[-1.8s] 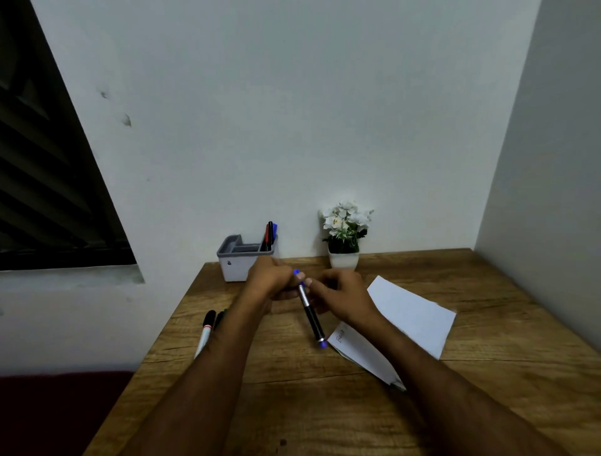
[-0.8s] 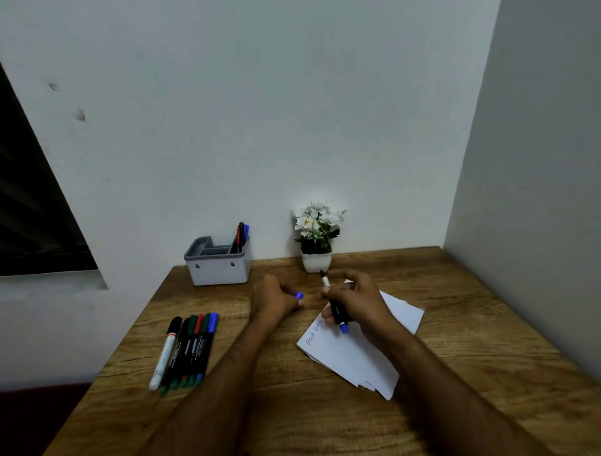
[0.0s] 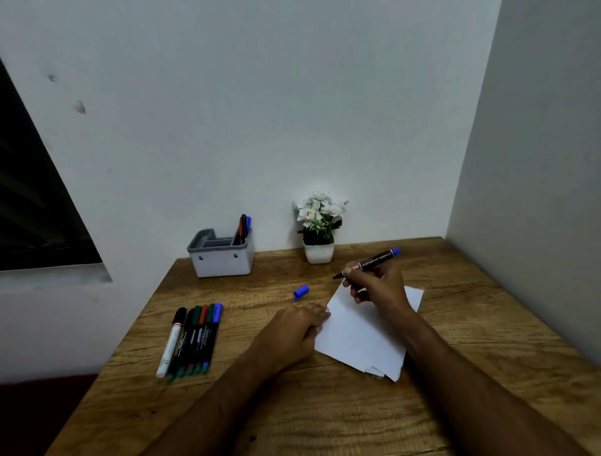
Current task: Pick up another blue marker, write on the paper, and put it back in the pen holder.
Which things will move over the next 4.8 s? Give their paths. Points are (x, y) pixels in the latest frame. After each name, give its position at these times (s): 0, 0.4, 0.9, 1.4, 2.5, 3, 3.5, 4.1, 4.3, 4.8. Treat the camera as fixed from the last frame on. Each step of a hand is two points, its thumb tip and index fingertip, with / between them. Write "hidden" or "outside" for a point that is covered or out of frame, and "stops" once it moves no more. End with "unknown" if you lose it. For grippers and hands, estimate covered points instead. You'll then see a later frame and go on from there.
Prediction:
thick black marker with blue end: (370, 262) (358, 278) (353, 285) (351, 286) (357, 280) (358, 281) (361, 277) (356, 274) stops
left hand: (319, 320)/(332, 302) (317, 323)/(330, 299) (319, 321)/(328, 298) (320, 322)/(329, 299) (319, 323)/(328, 300) (319, 323)/(328, 300) (319, 321)/(328, 299) (309, 292)/(310, 280) (308, 292)/(308, 292) (305, 289)/(309, 285)
right hand: (347, 271)/(345, 272) (339, 289)/(335, 286) (336, 297)/(334, 295) (335, 299)/(333, 297) (340, 292)/(339, 292) (339, 292)/(339, 292) (343, 285)/(342, 289) (339, 276)/(339, 276) stops

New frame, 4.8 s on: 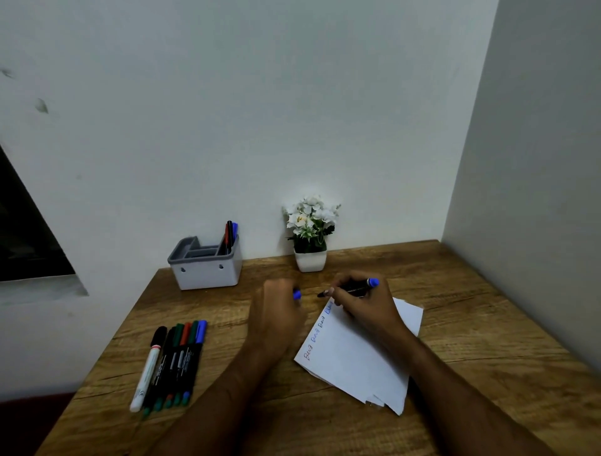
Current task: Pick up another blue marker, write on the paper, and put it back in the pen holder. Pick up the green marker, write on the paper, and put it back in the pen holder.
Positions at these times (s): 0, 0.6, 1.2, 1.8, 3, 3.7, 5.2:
thick black marker with blue end: (350, 288) (319, 283) (310, 282) (260, 272) (215, 245) stops
wide blue marker cap: (297, 294) (272, 268) (275, 270) (226, 259) (217, 239) stops
slim black marker with blue band: (193, 363) (193, 363) (193, 363) (193, 363) (193, 363) (193, 363) (297, 307)
slim blue marker cap: (201, 331) (201, 331) (201, 331) (201, 331) (201, 331) (201, 331) (276, 283)
left hand: (296, 302)/(300, 299) (272, 267)/(272, 264) (272, 266)/(271, 268) (243, 264)/(237, 255) (209, 246)/(203, 234) (204, 300)/(202, 292) (274, 281)/(278, 275)
right hand: (331, 289)/(329, 292) (305, 279)/(301, 274) (289, 277)/(287, 278) (242, 279)/(248, 264) (233, 275)/(229, 265) (236, 294)/(229, 285) (285, 287)/(287, 306)

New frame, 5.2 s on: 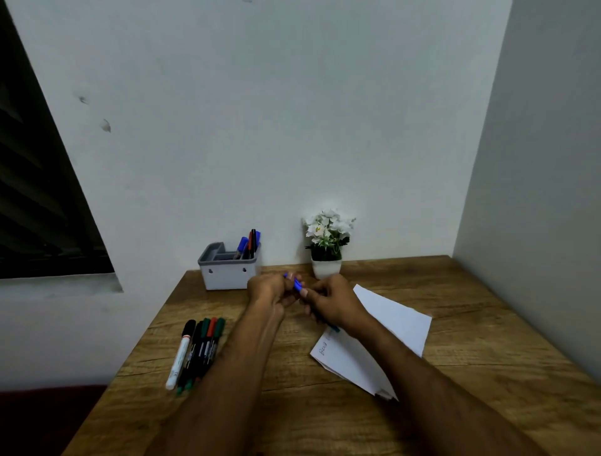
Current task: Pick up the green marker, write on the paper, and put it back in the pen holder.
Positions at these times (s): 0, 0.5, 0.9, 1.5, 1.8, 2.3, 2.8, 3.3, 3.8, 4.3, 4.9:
slim black marker with blue band: (315, 305) (339, 303) (352, 270) (377, 282) (368, 289) (366, 294) (366, 291) (368, 290) (367, 290) (369, 289) (367, 286)
slim blue marker cap: (296, 284) (290, 284) (298, 307) (294, 316) (294, 316) (294, 316) (294, 316) (294, 316) (294, 316) (294, 316) (295, 300)
left hand: (293, 283)/(297, 277) (299, 288)/(288, 284) (303, 308)/(296, 304) (329, 321)/(343, 311) (329, 324)/(340, 314) (329, 324)/(340, 315) (329, 324)/(340, 316) (329, 324)/(340, 313) (330, 324)/(340, 314) (329, 325)/(340, 315) (297, 314)/(303, 314)
right hand: (303, 289)/(304, 306) (328, 286)/(325, 280) (347, 284)/(343, 273) (359, 292)/(357, 292) (353, 302)/(348, 302) (349, 307)/(349, 309) (352, 304)/(349, 307) (354, 303)/(350, 306) (354, 300)/(350, 303) (354, 299)/(350, 302) (348, 285)/(343, 292)

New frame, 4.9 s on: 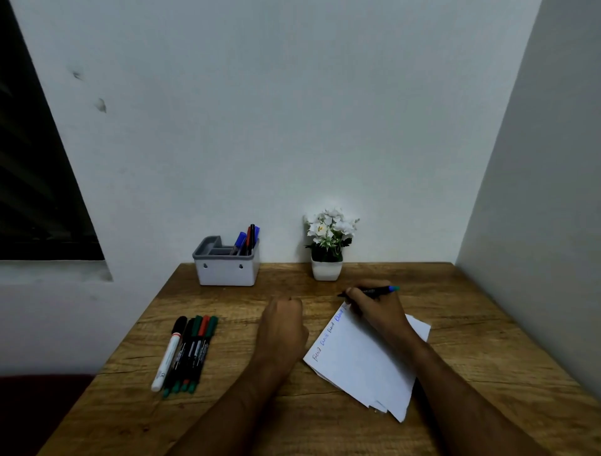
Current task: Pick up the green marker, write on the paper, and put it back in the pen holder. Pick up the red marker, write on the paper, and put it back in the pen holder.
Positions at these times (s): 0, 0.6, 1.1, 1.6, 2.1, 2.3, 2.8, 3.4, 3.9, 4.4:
slim black marker with blue band: (370, 291) (351, 291) (332, 298) (318, 294) (248, 278) (219, 254) (218, 224) (236, 249) stops
slim blue marker cap: (293, 303) (295, 287) (298, 286) (291, 282) (228, 250) (215, 228) (212, 199) (239, 242) stops
left hand: (294, 317)/(300, 317) (286, 273)/(289, 273) (292, 286)/(292, 281) (283, 285)/(283, 278) (240, 260)/(227, 243) (220, 236)/(214, 223) (217, 207)/(212, 196) (221, 239)/(216, 230) (218, 286)/(219, 280) (213, 308)/(219, 303)
right hand: (349, 290)/(344, 297) (330, 285)/(324, 283) (316, 294)/(311, 287) (306, 289)/(299, 288) (272, 299)/(259, 285) (259, 290)/(248, 278) (251, 279)/(245, 269) (254, 281)/(247, 272) (257, 294)/(247, 284) (267, 308)/(255, 299)

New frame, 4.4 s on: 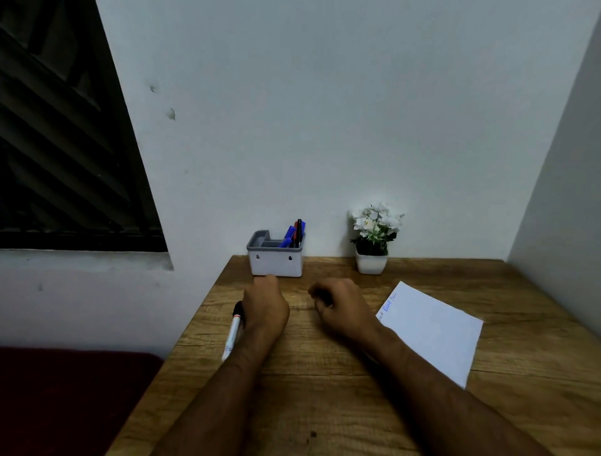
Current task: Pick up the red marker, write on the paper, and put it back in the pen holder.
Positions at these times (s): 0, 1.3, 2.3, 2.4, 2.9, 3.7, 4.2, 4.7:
slim black marker with green end: hidden (339, 290) (453, 262) (446, 270) (425, 273) (413, 279) stops
green marker cap: hidden (326, 278) hidden hidden (323, 302) stops
left hand: (269, 294)/(273, 290) (319, 271)/(318, 273) (355, 293)/(365, 284) (369, 304)/(380, 295) (372, 320)/(383, 298) stops
right hand: (319, 296)/(307, 287) (334, 285)/(340, 297) (427, 265)/(422, 263) (422, 271)/(419, 275) (407, 284)/(406, 284) (398, 294)/(395, 293) stops

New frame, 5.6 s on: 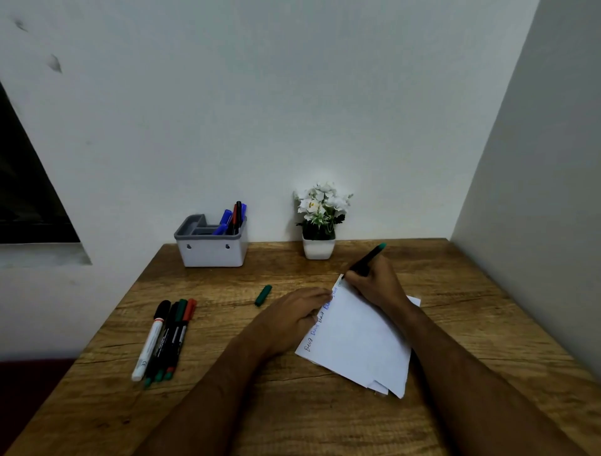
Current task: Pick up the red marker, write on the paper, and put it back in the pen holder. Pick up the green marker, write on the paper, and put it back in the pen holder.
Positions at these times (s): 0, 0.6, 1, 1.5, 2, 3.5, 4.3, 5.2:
slim black marker with green end: (364, 260) (366, 259) (367, 256) (347, 266) (328, 276) (294, 279) (189, 204) (211, 223)
green marker cap: (263, 295) (263, 295) (263, 295) (265, 291) (268, 286) (267, 271) (175, 174) (214, 215)
left hand: (315, 310)/(330, 289) (316, 310)/(330, 289) (317, 305)/(325, 284) (265, 291)/(269, 295) (262, 273)/(259, 272) (264, 272)/(264, 263) (186, 182)/(175, 170) (197, 231)/(189, 221)
right hand: (349, 274)/(347, 274) (350, 274)/(347, 274) (350, 270)/(350, 275) (329, 268)/(324, 268) (311, 271)/(303, 267) (276, 275)/(266, 269) (226, 257)/(217, 248) (229, 268)/(219, 261)

